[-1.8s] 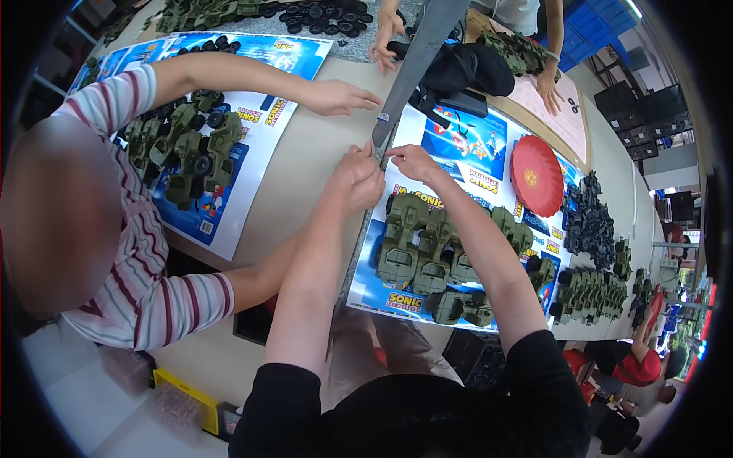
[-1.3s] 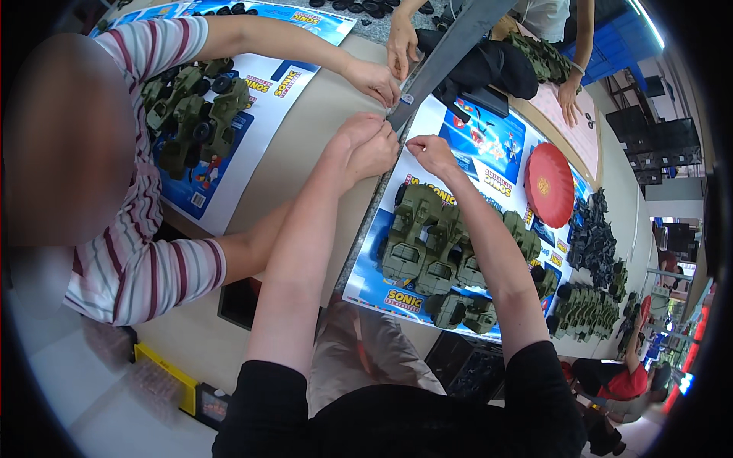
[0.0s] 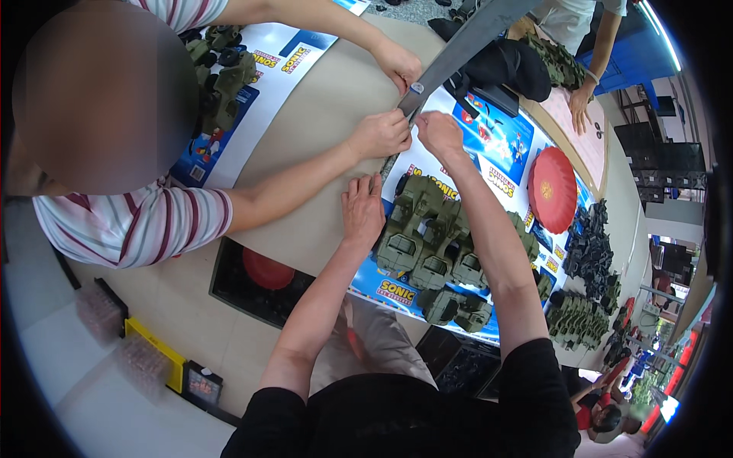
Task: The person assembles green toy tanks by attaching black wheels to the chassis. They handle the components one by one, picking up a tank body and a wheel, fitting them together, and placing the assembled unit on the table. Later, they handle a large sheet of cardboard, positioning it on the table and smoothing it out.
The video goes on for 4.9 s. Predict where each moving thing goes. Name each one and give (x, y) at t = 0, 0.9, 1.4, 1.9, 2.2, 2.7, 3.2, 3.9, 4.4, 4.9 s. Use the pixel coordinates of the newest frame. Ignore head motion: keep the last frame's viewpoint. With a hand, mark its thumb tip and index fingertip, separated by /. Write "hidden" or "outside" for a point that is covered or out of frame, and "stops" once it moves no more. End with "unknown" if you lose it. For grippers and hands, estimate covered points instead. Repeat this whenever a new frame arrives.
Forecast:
large beige cardboard sheet: (315, 135) (317, 128) (306, 163) (322, 171) (322, 174) (319, 168) (315, 161) (317, 147) (318, 144) (317, 133)
left hand: (377, 200)/(376, 175) (382, 190)/(379, 172) (279, 254)/(272, 251) (317, 252)/(313, 263) (317, 249)/(312, 266) (318, 248)/(312, 262) (317, 253)/(290, 256) (314, 217)/(281, 198) (329, 221)/(307, 197) (329, 224)/(308, 200)
right hand: (417, 124)/(416, 121) (410, 88)/(419, 94) (452, 117)/(452, 123) (356, 247)/(349, 232) (343, 282)/(331, 242) (339, 278)/(333, 241) (338, 278)/(331, 241) (340, 276)/(330, 242) (409, 199)/(406, 196) (402, 68)/(406, 86)

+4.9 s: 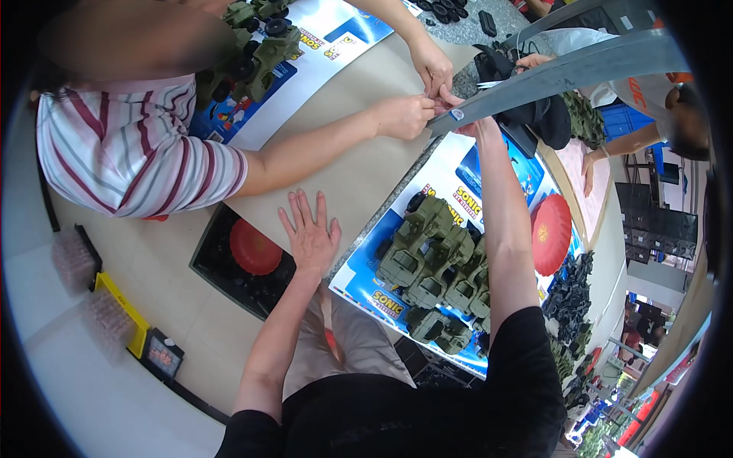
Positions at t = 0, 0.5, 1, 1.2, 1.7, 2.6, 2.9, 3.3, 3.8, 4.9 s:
large beige cardboard sheet: (341, 128) (350, 122) (347, 118) (345, 138) (336, 147) (339, 141) (336, 141) (344, 146) stops
left hand: (335, 222)/(320, 193) (409, 177)/(404, 149) (431, 153)/(413, 117) (424, 154)/(420, 119) (425, 155)/(421, 127) (420, 142)/(422, 127) (417, 135)/(424, 124) (432, 156)/(428, 141) (428, 156)/(428, 141) (372, 236)/(372, 186)
right hand: (441, 87)/(441, 105) (423, 99)/(429, 110) (441, 103)/(442, 109) (445, 105)/(447, 105) (443, 132)/(440, 122) (443, 123)/(442, 104) (448, 129)/(444, 111) (447, 138)/(444, 129) (447, 137)/(443, 130) (377, 187)/(398, 142)

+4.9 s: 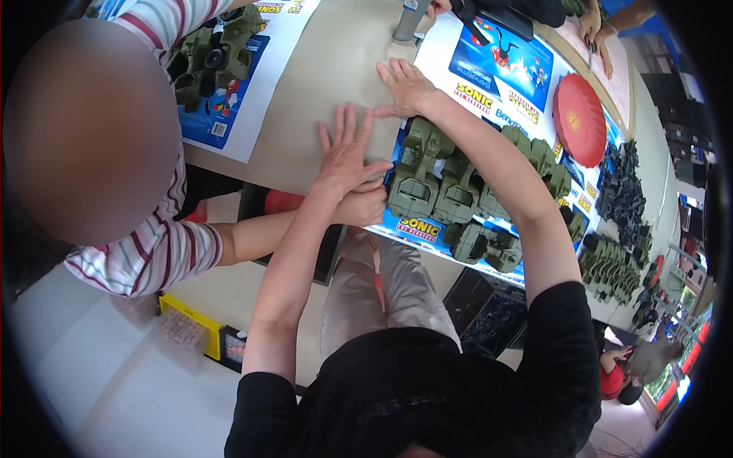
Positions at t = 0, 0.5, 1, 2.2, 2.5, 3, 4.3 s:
large beige cardboard sheet: (330, 86) (337, 80) (345, 79) (332, 77) (331, 85) (333, 84) (343, 93)
left hand: (385, 160)/(367, 112) (361, 124)/(353, 90) (351, 127)/(347, 96) (406, 67)/(403, 57) (406, 70)/(411, 68) (426, 86)/(418, 59) (397, 155)/(400, 123)
right hand: (375, 113)/(381, 65) (365, 126)/(376, 93) (347, 169)/(374, 140) (428, 43)/(423, 30) (431, 42)/(424, 28) (455, 51)/(451, 42) (413, 85)/(417, 60)

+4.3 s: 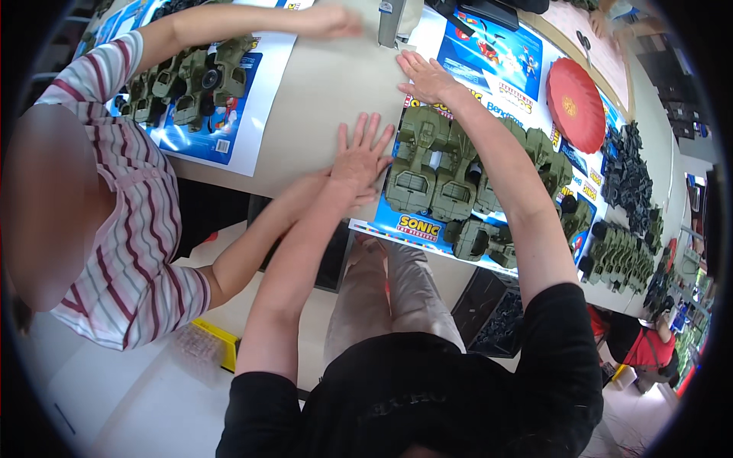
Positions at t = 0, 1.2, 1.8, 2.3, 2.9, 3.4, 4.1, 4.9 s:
left hand: (389, 163)/(390, 128) (352, 227)/(354, 197) (321, 210)/(328, 188) (341, 223)/(344, 197) (346, 221)/(347, 195) (344, 215)/(342, 192) (347, 231)/(334, 204) (339, 230)/(335, 193)
right hand: (400, 86)/(402, 59) (366, 248)/(360, 215) (361, 226)/(356, 200) (352, 225)/(353, 202) (351, 226)/(354, 201) (349, 218)/(350, 196) (376, 256)/(375, 227) (338, 232)/(340, 189)

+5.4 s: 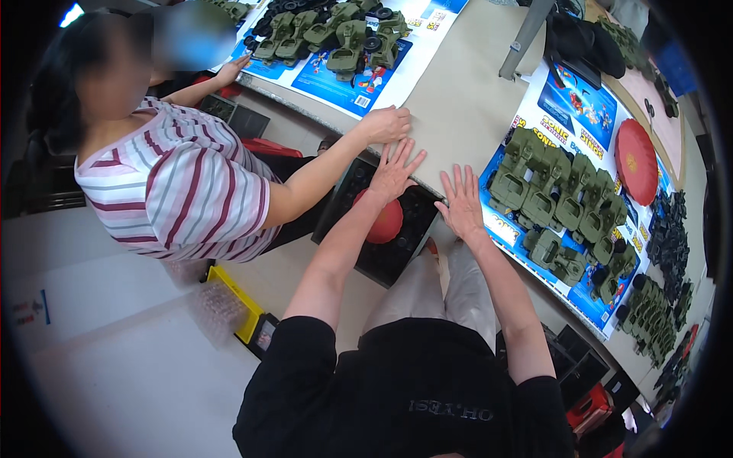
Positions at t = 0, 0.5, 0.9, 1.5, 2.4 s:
left hand: (411, 183)/(425, 151) (416, 185)/(428, 154) (407, 180)/(426, 153) (409, 187)/(426, 154) (391, 191)/(407, 154)

